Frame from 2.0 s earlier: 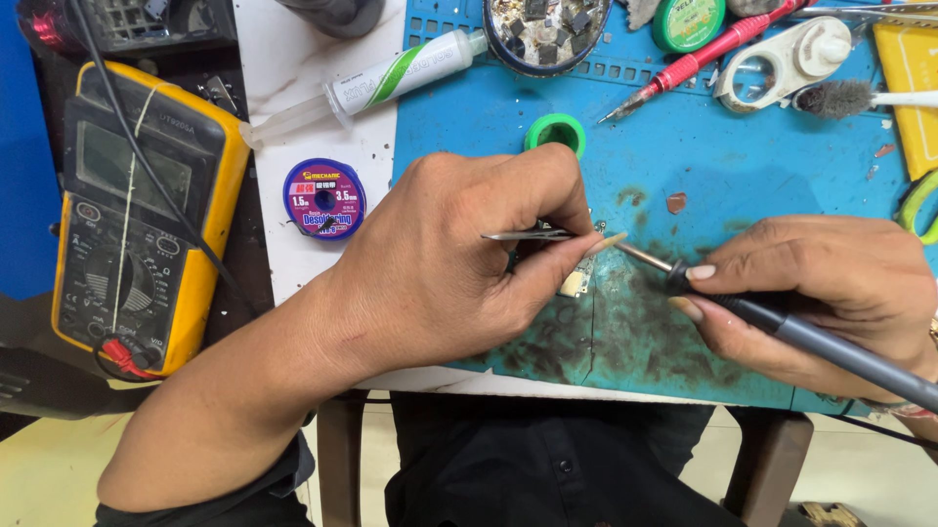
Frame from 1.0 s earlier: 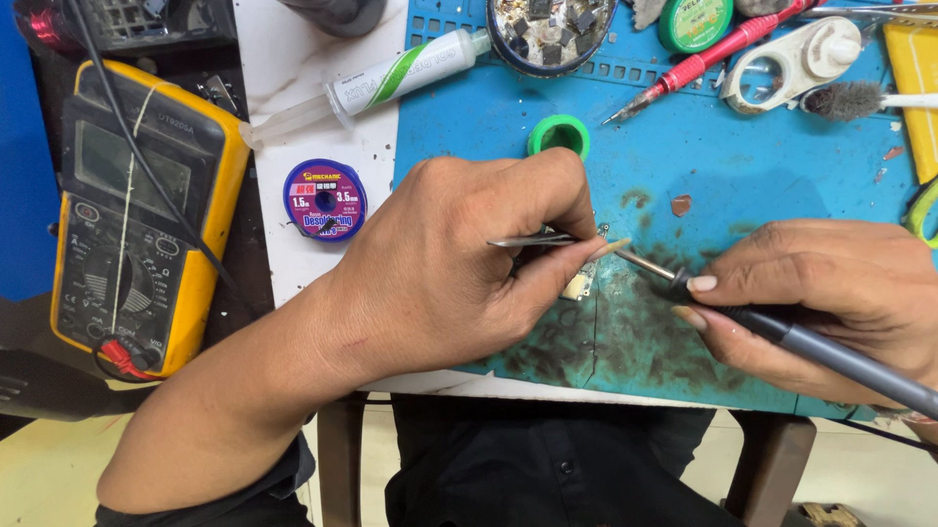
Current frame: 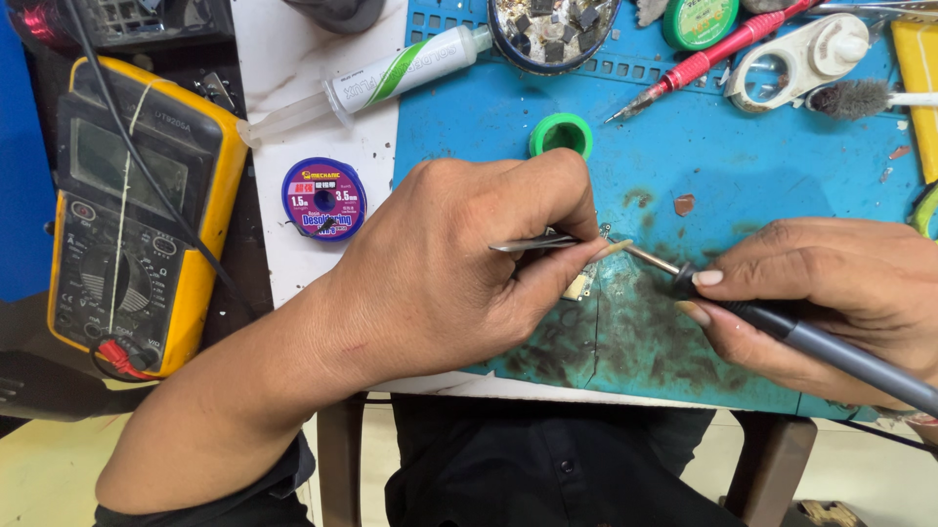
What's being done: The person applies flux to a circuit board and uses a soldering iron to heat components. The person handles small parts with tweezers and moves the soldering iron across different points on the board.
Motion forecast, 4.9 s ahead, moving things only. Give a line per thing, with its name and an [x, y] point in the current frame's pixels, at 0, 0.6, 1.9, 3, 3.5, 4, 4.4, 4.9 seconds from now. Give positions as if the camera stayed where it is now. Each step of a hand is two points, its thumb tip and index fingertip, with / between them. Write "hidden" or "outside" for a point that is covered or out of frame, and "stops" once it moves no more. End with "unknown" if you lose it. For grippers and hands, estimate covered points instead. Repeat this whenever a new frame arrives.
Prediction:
right hand: [700, 316]/[708, 279] [699, 315]/[706, 280] [712, 295]/[728, 267] [698, 320]/[713, 283] stops

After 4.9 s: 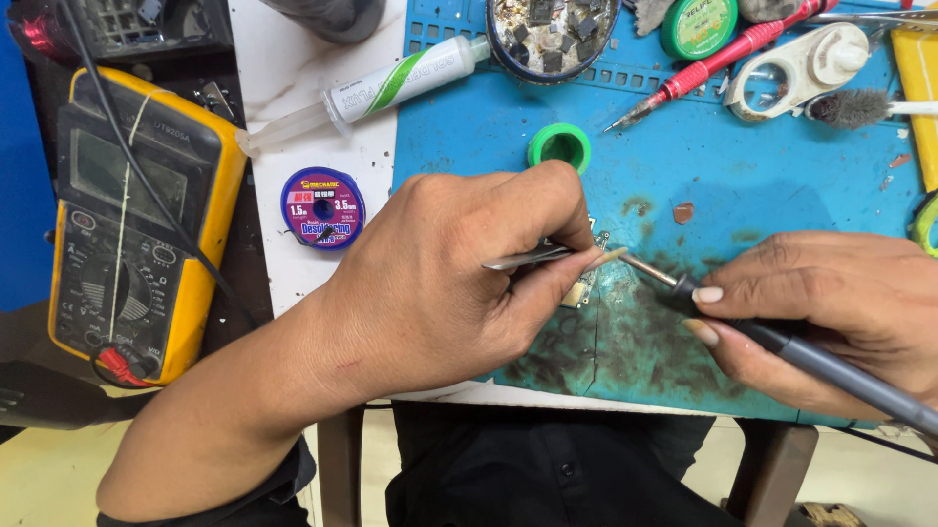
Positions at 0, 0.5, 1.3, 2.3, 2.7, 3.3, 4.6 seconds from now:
grey and black soldering iron: [786, 348] [784, 342] [785, 351] [781, 349] [780, 352] [808, 346] [918, 219]
metal tweezers: [531, 256] [532, 257] [534, 258] [532, 260] [534, 260] [528, 256] [417, 87]
left hand: [593, 263]/[556, 239] [591, 264]/[558, 239] [596, 266]/[565, 244] [593, 265]/[561, 244] [593, 265]/[562, 244] [596, 262]/[565, 245] [454, 94]/[403, 112]
right hand: [703, 324]/[708, 290] [707, 324]/[714, 288] [706, 331]/[710, 293] [705, 332]/[702, 297] [704, 333]/[701, 298] [716, 318]/[731, 282] [861, 240]/[897, 196]

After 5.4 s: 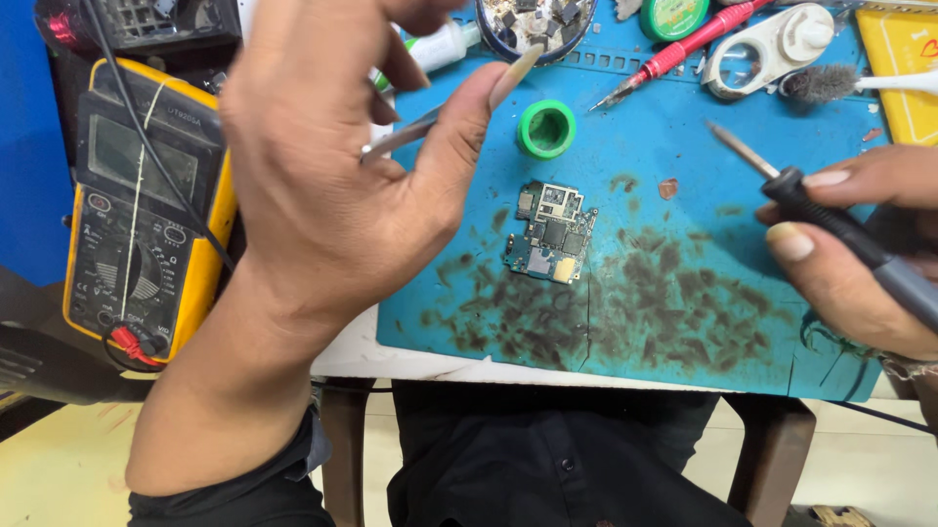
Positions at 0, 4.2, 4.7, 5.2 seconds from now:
metal tweezers: [407, 133] [390, 83] stops
left hand: [452, 101]/[446, 61] [636, 515]/[639, 523] [623, 523]/outside outside

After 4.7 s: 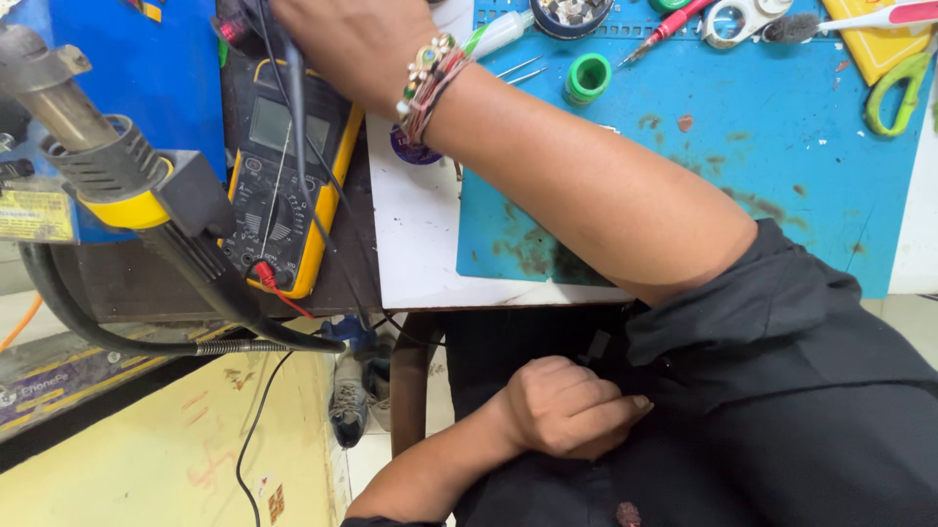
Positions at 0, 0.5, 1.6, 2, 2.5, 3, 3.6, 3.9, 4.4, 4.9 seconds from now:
grey and black soldering iron: hidden hidden [725, 185] [738, 218] [731, 212] [730, 210] [729, 211] [727, 213] [723, 207] [715, 187]
left hand: [632, 405]/[640, 399] [618, 444]/[620, 437] [568, 165]/[558, 123] [569, 160]/[558, 118] [567, 161]/[556, 120] [568, 161]/[558, 119] [569, 162]/[558, 120] [569, 161]/[559, 122] stops

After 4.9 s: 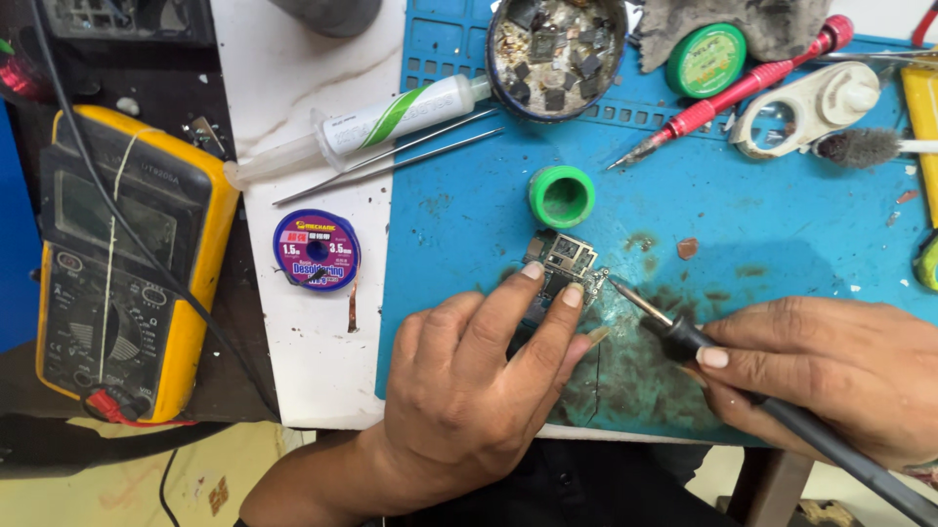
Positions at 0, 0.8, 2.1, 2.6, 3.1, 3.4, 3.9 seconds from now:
grey and black soldering iron: [772, 404] [790, 383] [598, 223] [693, 277] [788, 332] [846, 365] [808, 356]
small circuit board: [558, 281] [557, 281] [550, 335] [564, 330] [523, 312] [518, 313] [529, 339]
left hand: [579, 342]/[570, 292] [578, 339]/[574, 288] [578, 384]/[536, 359] [575, 356]/[530, 340] [533, 333]/[495, 320] [549, 353]/[501, 321] [574, 393]/[516, 294]
right hand: [698, 374]/[703, 346] [716, 356]/[742, 321] [543, 214]/[588, 166] unknown

